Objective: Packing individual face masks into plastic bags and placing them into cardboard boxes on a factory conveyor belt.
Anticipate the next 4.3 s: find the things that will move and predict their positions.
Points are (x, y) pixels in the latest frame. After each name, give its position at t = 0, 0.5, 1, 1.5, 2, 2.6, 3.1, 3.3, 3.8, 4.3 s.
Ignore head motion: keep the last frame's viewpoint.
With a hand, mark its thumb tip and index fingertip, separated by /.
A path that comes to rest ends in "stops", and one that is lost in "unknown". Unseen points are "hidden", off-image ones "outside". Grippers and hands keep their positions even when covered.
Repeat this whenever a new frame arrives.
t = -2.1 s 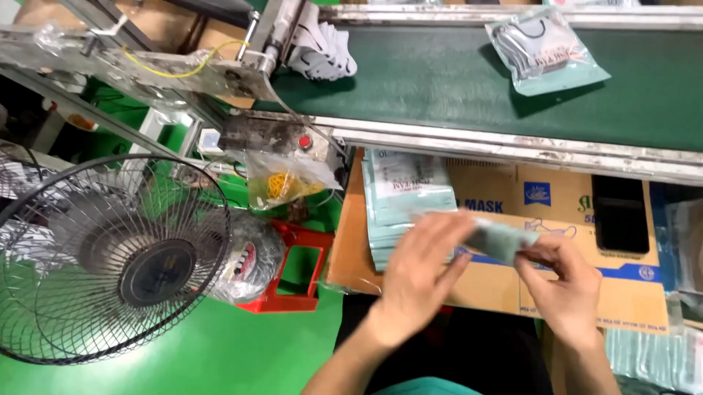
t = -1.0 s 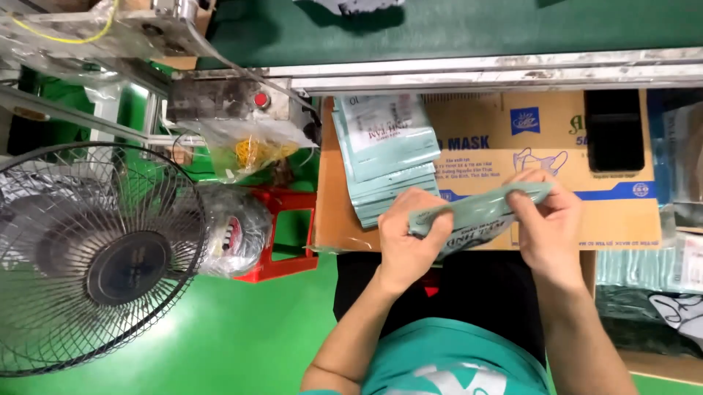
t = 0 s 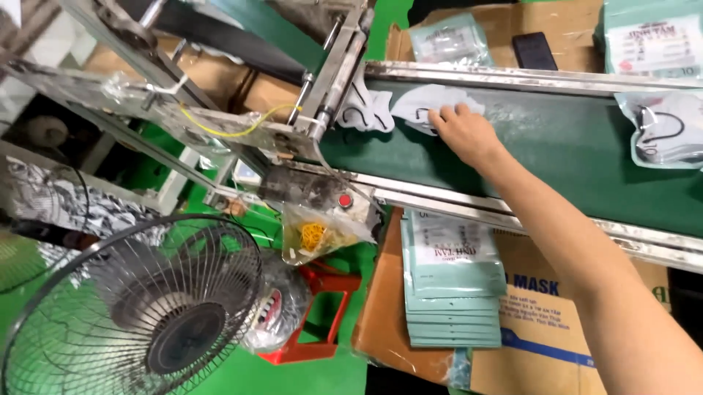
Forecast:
stack of grey face masks: (434, 108) (623, 343) outside outside (605, 381) outside outside outside (637, 359) hidden
teal plastic mask bag: (453, 252) (453, 252) (453, 252) (453, 252) (476, 276) (482, 299) (538, 300) (563, 299) (529, 284) (583, 377)
left hand: (478, 392)/(480, 376) (542, 329)/(538, 304) outside/(594, 314) (522, 324)/(526, 310) (489, 314)/(492, 307) (512, 345)/(521, 337) outside/(602, 394) (559, 369)/(526, 335) (566, 371)/(557, 352) outside
right hand: (449, 134)/(431, 110) (640, 360)/(687, 294) outside/(664, 327) (656, 346)/(645, 333) (571, 320)/(558, 302) (561, 337)/(559, 307) (604, 363)/(620, 355) (628, 361)/(643, 363) (595, 365)/(588, 347) outside

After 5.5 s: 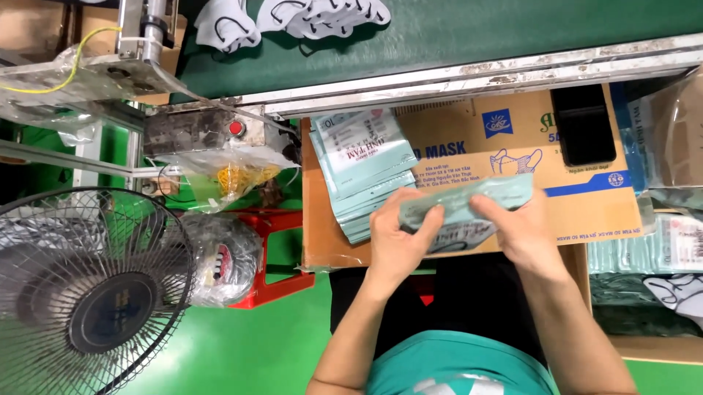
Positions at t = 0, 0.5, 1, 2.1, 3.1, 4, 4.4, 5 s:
teal plastic mask bag: (464, 214) (585, 35) stops
stack of grey face masks: (324, 15) outside (348, 141) (514, 224) (506, 217) (489, 186) (405, 191) (458, 192)
teal plastic mask bag: (365, 148) (365, 148) (365, 148) (365, 148) (365, 148) (365, 157) (360, 161) (445, 144)
left hand: (438, 210)/(432, 197) (405, 205)/(405, 183) (371, 153)/(362, 119) (489, 233)/(471, 170) (501, 250)/(459, 170) (379, 180)/(379, 172) (386, 186)/(394, 170) (428, 208)/(411, 192)
right hand: (482, 200)/(488, 186) (353, 53)/(310, 1) (407, 142)/(383, 115) (496, 242)/(527, 162) (491, 232)/(536, 161) (512, 173)/(508, 167) (426, 175)/(429, 157) (479, 188)/(484, 176)

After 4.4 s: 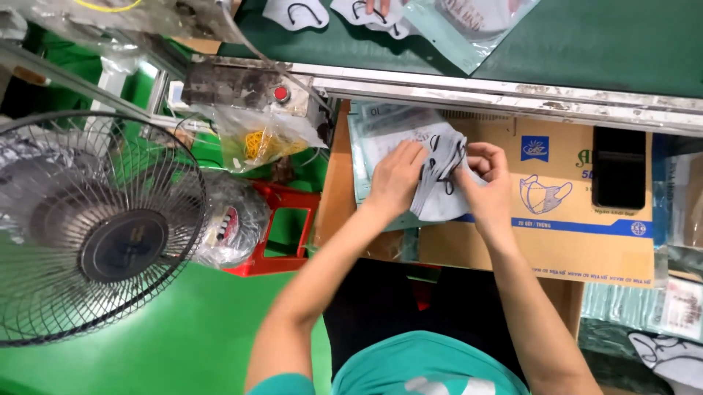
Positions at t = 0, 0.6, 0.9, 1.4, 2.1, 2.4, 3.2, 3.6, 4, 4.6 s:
stack of grey face masks: (442, 176) (489, 184) (480, 193) (467, 157) (500, 243) (510, 258) (607, 179) hidden hidden hidden
teal plastic mask bag: (395, 143) (492, 137) (462, 162) (480, 153) (531, 228) (535, 246) (612, 169) hidden hidden hidden
teal bag filled with masks: (470, 27) (470, 27) (470, 27) (470, 27) (470, 27) (470, 27) (470, 27) (470, 27) outside hidden
left hand: (414, 173)/(427, 158) (458, 199)/(445, 179) (470, 202)/(453, 177) (498, 282)/(504, 266) (451, 212)/(454, 200) (469, 214)/(473, 208) (462, 223)/(451, 182) (401, 205)/(386, 173) (363, 204)/(349, 176) (374, 193)/(363, 162)
right hand: (457, 169)/(463, 152) (510, 191)/(517, 179) (502, 192)/(525, 173) (518, 213)/(511, 200) (567, 221)/(588, 207) (564, 219)/(568, 220) (665, 189)/(663, 180) (453, 95)/(448, 60) (407, 34)/outside (522, 25)/outside

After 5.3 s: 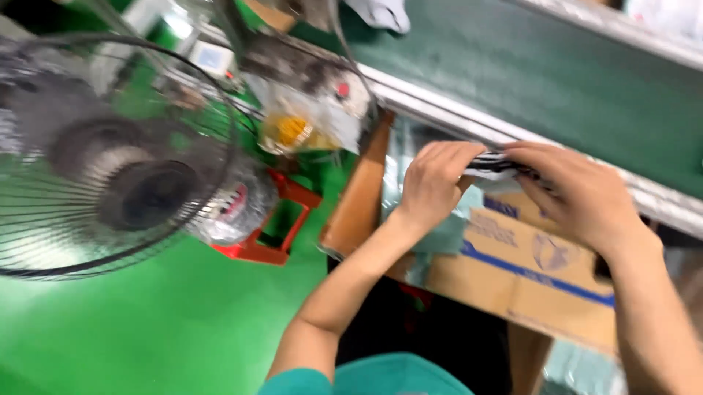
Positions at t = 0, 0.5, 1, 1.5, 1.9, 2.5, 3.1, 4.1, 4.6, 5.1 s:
stack of grey face masks: (494, 166) (595, 275) (580, 254) (506, 213) (533, 213) (545, 228) (554, 219) (595, 279) (619, 291) (667, 285)
bunch of empty teal bags: hidden hidden hidden hidden (438, 162) (445, 169) (509, 194) (670, 228) stops
teal plastic mask bag: hidden hidden hidden hidden hidden hidden (490, 199) (517, 211) (537, 220) (578, 216)
left hand: (472, 177)/(479, 144) (534, 287)/(539, 216) (509, 244)/(515, 217) (443, 189)/(449, 186) (448, 189)/(449, 189) (416, 143)/(414, 129) (436, 233)/(441, 188) (524, 256)/(533, 249) (547, 258)/(559, 250) (563, 263)/(554, 228)
right hand: (524, 188)/(515, 154) (527, 280)/(597, 233) (565, 254)/(565, 238) (517, 206)/(511, 195) (542, 207)/(533, 196) (550, 217)/(538, 210) (554, 205)/(546, 199) (584, 275)/(577, 261) (577, 277)/(581, 267) (599, 271)/(614, 265)

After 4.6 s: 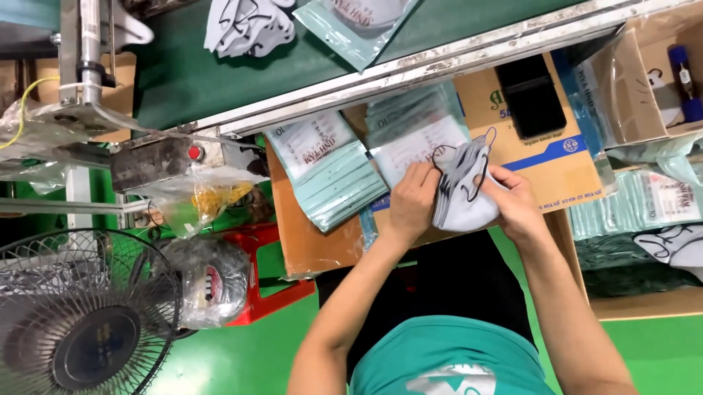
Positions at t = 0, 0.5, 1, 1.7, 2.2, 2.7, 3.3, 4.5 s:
stack of grey face masks: (467, 187) (457, 177) (405, 153) (413, 212) (433, 217) hidden hidden hidden
teal plastic mask bag: (421, 151) (438, 131) (397, 148) (415, 202) (431, 212) (516, 110) outside hidden
stack of grey face masks: (249, 26) (249, 26) (249, 26) (249, 26) (249, 26) (249, 26) outside (461, 215)
left hand: (433, 183)/(436, 171) (420, 189)/(394, 165) (415, 199)/(411, 190) (374, 199)/(374, 185) (393, 200)/(391, 195) (376, 150)/(359, 114) (271, 35)/(265, 17) (446, 228)/(426, 173)
right hand: (478, 180)/(479, 168) (470, 171)/(478, 158) (434, 187)/(427, 184) (466, 174)/(480, 152) (468, 172)/(468, 170) (509, 117)/(509, 115) (304, 2)/outside (456, 232)/(484, 159)

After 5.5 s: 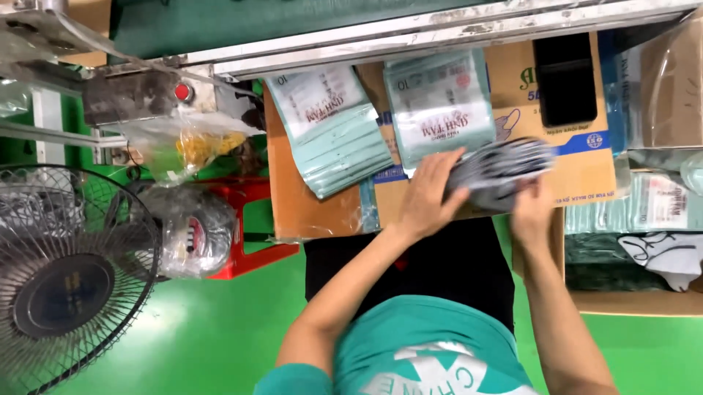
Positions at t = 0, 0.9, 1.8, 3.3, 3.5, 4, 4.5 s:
stack of grey face masks: (502, 172) (556, 149) (520, 168) (453, 136) (457, 154) (472, 219) (484, 220)
teal plastic mask bag: (442, 115) (447, 111) (449, 122) (457, 139) (468, 168) (475, 208) (487, 211)
left hand: (464, 199)/(456, 153) (452, 171)/(458, 152) (456, 168)/(461, 158) (480, 224)/(482, 219) (473, 217)/(477, 195) (428, 185)/(432, 175) (447, 201)/(447, 192)
right hand: (527, 183)/(525, 162) (586, 150)/(572, 137) (542, 161)/(537, 157) (487, 182)/(485, 180) (493, 193)/(499, 171) (532, 170)/(532, 167) (516, 186)/(513, 183)

